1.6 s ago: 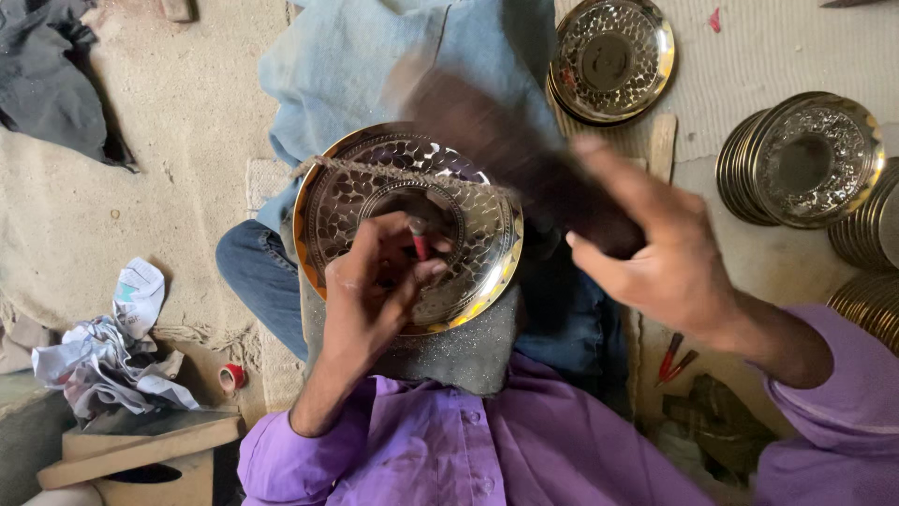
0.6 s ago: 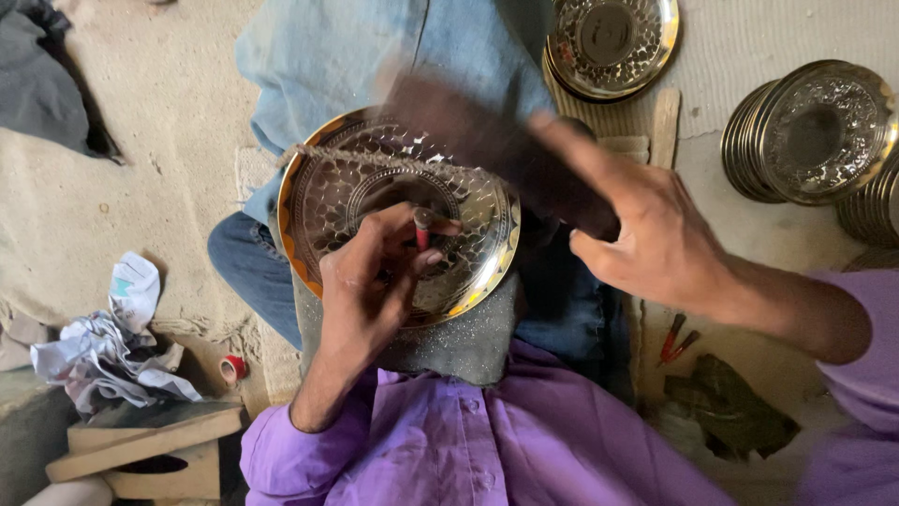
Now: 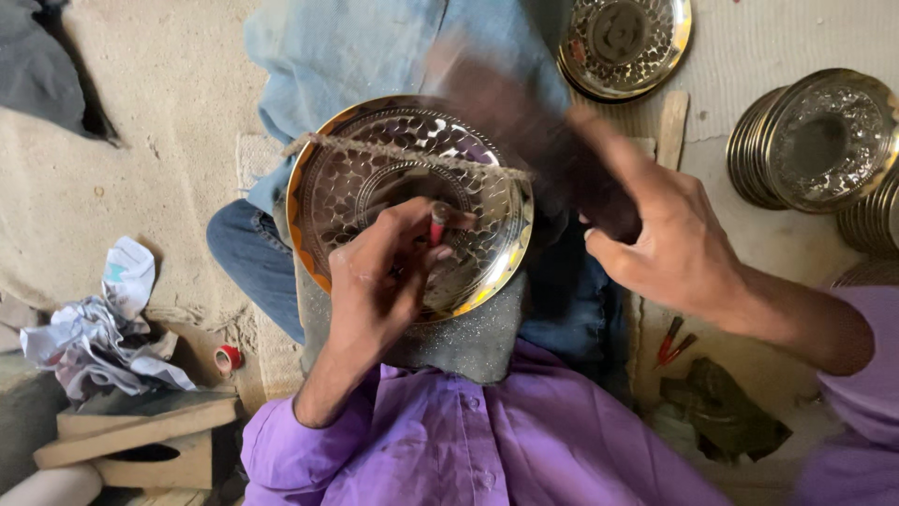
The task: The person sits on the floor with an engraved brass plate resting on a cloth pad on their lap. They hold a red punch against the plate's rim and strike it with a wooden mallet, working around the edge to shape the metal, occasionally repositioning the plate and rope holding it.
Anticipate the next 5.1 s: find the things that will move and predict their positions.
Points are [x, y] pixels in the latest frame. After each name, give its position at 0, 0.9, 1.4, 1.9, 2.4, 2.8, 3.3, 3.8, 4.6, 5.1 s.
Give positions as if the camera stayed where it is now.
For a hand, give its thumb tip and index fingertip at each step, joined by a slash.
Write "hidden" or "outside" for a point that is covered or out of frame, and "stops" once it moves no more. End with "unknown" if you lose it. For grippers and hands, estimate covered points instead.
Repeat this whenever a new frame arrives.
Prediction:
dark wooden mallet: [537, 141] [540, 152] [485, 167] [484, 198] [507, 150] [513, 151] [505, 194] [517, 165] [699, 210] [556, 159]
red metal punch: [437, 229] [440, 241] [436, 235] [439, 241] [439, 235] [442, 234] [450, 239] [441, 240] [420, 240] [409, 239]
left hand: [442, 250]/[433, 212] [447, 257]/[435, 219] [450, 253]/[426, 215] [453, 252]/[428, 233] [451, 253]/[432, 218] [451, 255]/[432, 217] [451, 255]/[441, 224] [453, 256]/[438, 218] [471, 295]/[451, 286] [432, 252]/[398, 219]
right hand: [603, 229]/[587, 115] [609, 198]/[605, 123] [576, 206]/[522, 135] [619, 210]/[517, 162] [628, 204]/[536, 169] [628, 206]/[540, 165] [619, 203]/[548, 161] [604, 229]/[552, 138] [578, 242]/[629, 194] [582, 242]/[612, 168]

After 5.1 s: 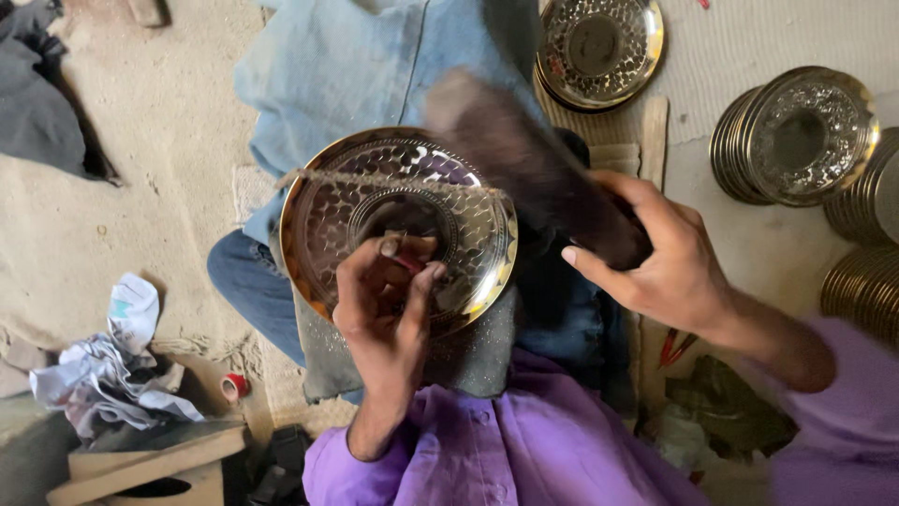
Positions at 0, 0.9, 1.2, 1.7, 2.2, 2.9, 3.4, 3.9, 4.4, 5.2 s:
dark wooden mallet: [541, 171] [465, 214] [422, 182] [467, 224] [438, 181] [473, 223] [458, 220] [532, 170] [636, 181] [527, 204]
red metal punch: [403, 259] [412, 269] [409, 264] [415, 269] [412, 264] [418, 270] [416, 267] [415, 246] [449, 232] [456, 238]
left hand: [427, 269]/[391, 239] [430, 275]/[399, 250] [431, 277]/[399, 248] [434, 275]/[402, 243] [433, 277]/[402, 248] [433, 281]/[407, 259] [432, 272]/[402, 247] [431, 262]/[408, 220] [451, 254]/[452, 213] [446, 258]/[462, 214]
right hand: [572, 250]/[595, 177] [548, 198]/[433, 197] [567, 229]/[454, 140] [583, 205]/[455, 192] [572, 214]/[462, 132] [592, 211]/[460, 190] [578, 201]/[457, 185] [556, 233]/[572, 162] [588, 256]/[639, 199] [617, 242]/[567, 175]

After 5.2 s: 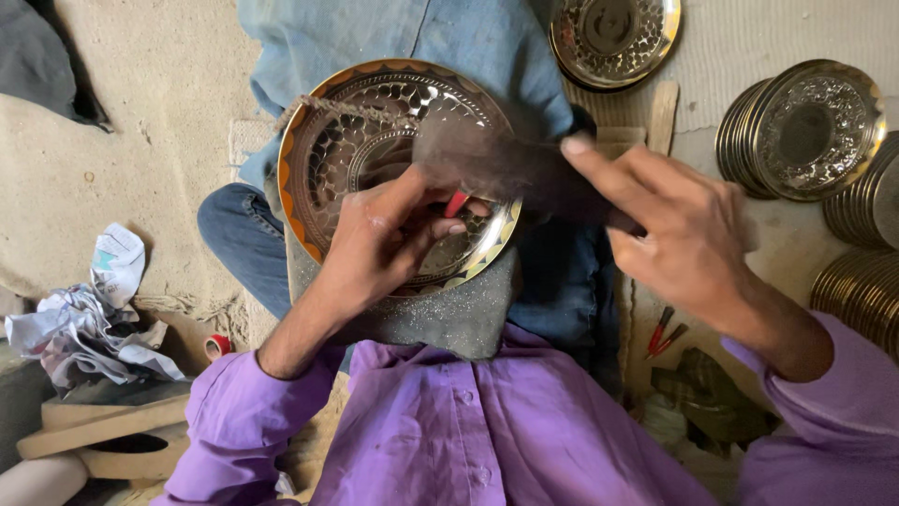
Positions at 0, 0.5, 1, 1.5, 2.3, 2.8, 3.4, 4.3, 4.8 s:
dark wooden mallet: [531, 174] [565, 129] [533, 150] [576, 152] [649, 82] [698, 225] [756, 331] [628, 274] [705, 288]
red metal punch: [457, 202] [459, 202] [462, 203] [468, 200] [470, 189] [506, 196] [522, 262] stops
left hand: [445, 224]/[465, 176] [451, 223]/[461, 174] [459, 227]/[463, 175] [466, 222]/[469, 177] [453, 218]/[469, 164] [497, 227]/[533, 175] [496, 272]/[567, 268] [489, 263]/[565, 268] [497, 272]/[562, 271]
right hand: [618, 221]/[574, 143] [605, 220]/[605, 106] [613, 219]/[577, 143] [621, 215]/[618, 113] [623, 203]/[667, 71] [587, 251]/[629, 230] [655, 317]/[739, 309] [652, 309]/[666, 285] [647, 302]/[699, 273]

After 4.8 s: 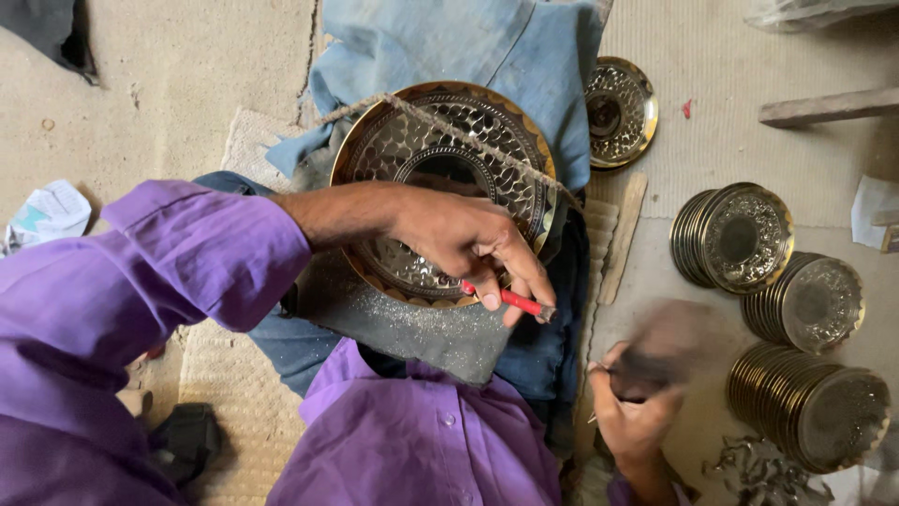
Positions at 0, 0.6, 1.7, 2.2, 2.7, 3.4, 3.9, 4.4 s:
dark wooden mallet: [657, 354] [652, 352] [646, 334] [632, 318] [682, 255] [689, 230] [581, 237] [677, 211]
red metal punch: [514, 299] [516, 299] [517, 291] [510, 222] [519, 245] [522, 251] stops
left hand: [487, 306]/[550, 313] [483, 299]/[552, 310] [486, 297]/[549, 297] [506, 252]/[534, 199] [508, 272]/[542, 228] [506, 273]/[546, 242] [506, 274]/[551, 243] [499, 267]/[556, 239]
right hand: [605, 361]/[654, 339] [611, 359]/[640, 345] [604, 349]/[629, 338] [545, 314]/[559, 315] [594, 298]/[626, 286] [611, 278]/[671, 227] [609, 272]/[624, 236] [604, 275]/[632, 237]

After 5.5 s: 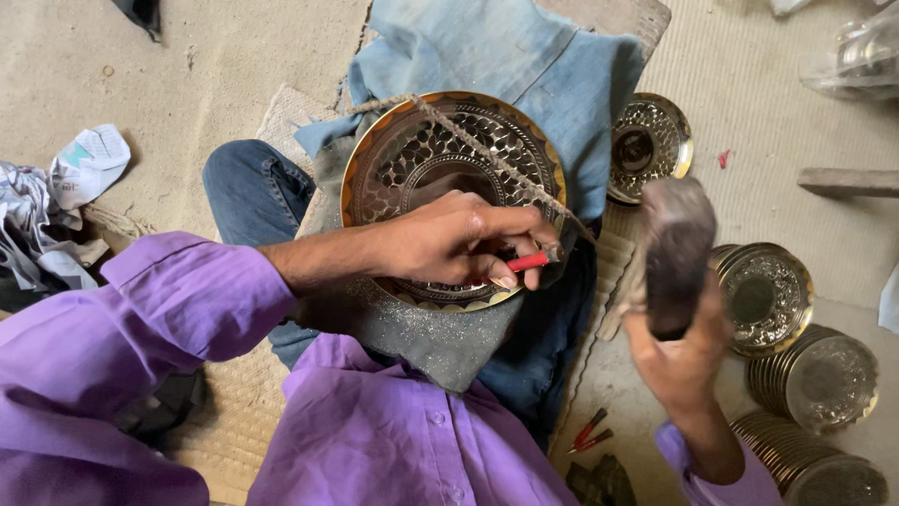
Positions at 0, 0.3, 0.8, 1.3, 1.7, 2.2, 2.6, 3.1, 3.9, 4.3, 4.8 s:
dark wooden mallet: [676, 256] [668, 282] [666, 274] [591, 257] [557, 235] [665, 197] [546, 230] [521, 248] [562, 241] [573, 242] [566, 244]
red metal punch: [528, 261] [525, 264] [507, 218] [460, 232] [461, 245] [461, 261] [467, 251] [469, 255] [480, 255] [485, 254] [474, 238]
left hand: [517, 285]/[554, 245] [513, 286]/[550, 255] [502, 246]/[525, 203] [461, 262]/[471, 212] [454, 265]/[477, 228] [451, 268]/[481, 243] [454, 267]/[477, 240] [455, 266]/[483, 236] [467, 276]/[495, 240] [472, 275]/[502, 238] [465, 260]/[485, 224]
right hand: [629, 301]/[668, 262] [622, 300]/[638, 286] [587, 318]/[644, 285] [542, 320]/[577, 302] [563, 309]/[617, 242] [627, 292]/[696, 220] [586, 305]/[576, 242] [596, 306]/[578, 241] [590, 313]/[607, 241] [596, 316]/[616, 243] [602, 316]/[618, 233]

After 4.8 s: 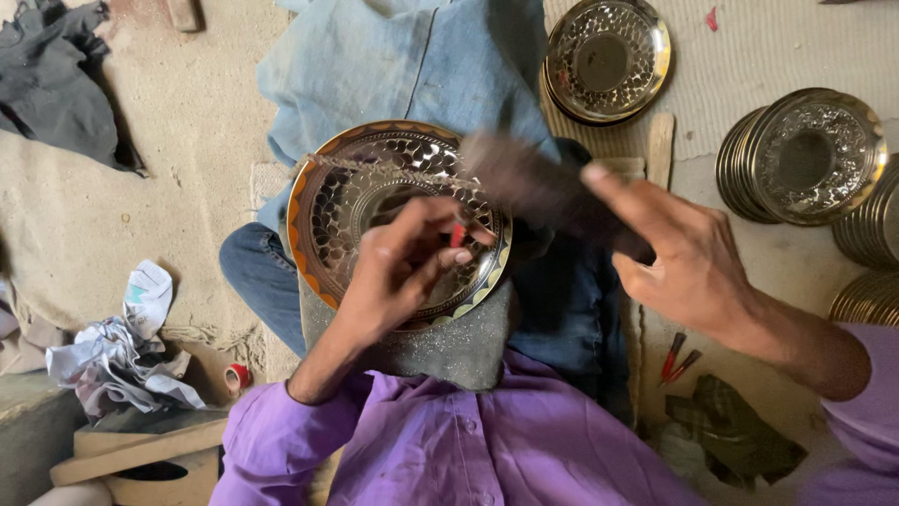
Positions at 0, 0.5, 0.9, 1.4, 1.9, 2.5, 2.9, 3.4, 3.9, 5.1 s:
dark wooden mallet: [555, 197] [597, 140] [523, 187] [619, 219] [504, 180] [464, 181] [463, 183] [462, 168] [465, 189] [474, 164]
red metal punch: [458, 232] [455, 233] [464, 241] [413, 232] [420, 241] [420, 237] [423, 239] [426, 238] [428, 239] [379, 254]
left hand: [460, 255]/[463, 215] [455, 253]/[455, 212] [458, 257]/[471, 222] [436, 249]/[409, 207] [432, 256]/[419, 219] [433, 257]/[419, 227] [434, 256]/[421, 226] [435, 257]/[422, 227] [438, 256]/[425, 225] [412, 266]/[374, 233]
right hand: [624, 250]/[598, 167] [606, 226]/[654, 125] [606, 240]/[565, 157] [557, 258]/[596, 226] [562, 237]/[572, 158] [574, 231]/[515, 138] [592, 239]/[511, 141] [577, 228]/[507, 134] [591, 229]/[507, 142] [556, 223]/[533, 126]

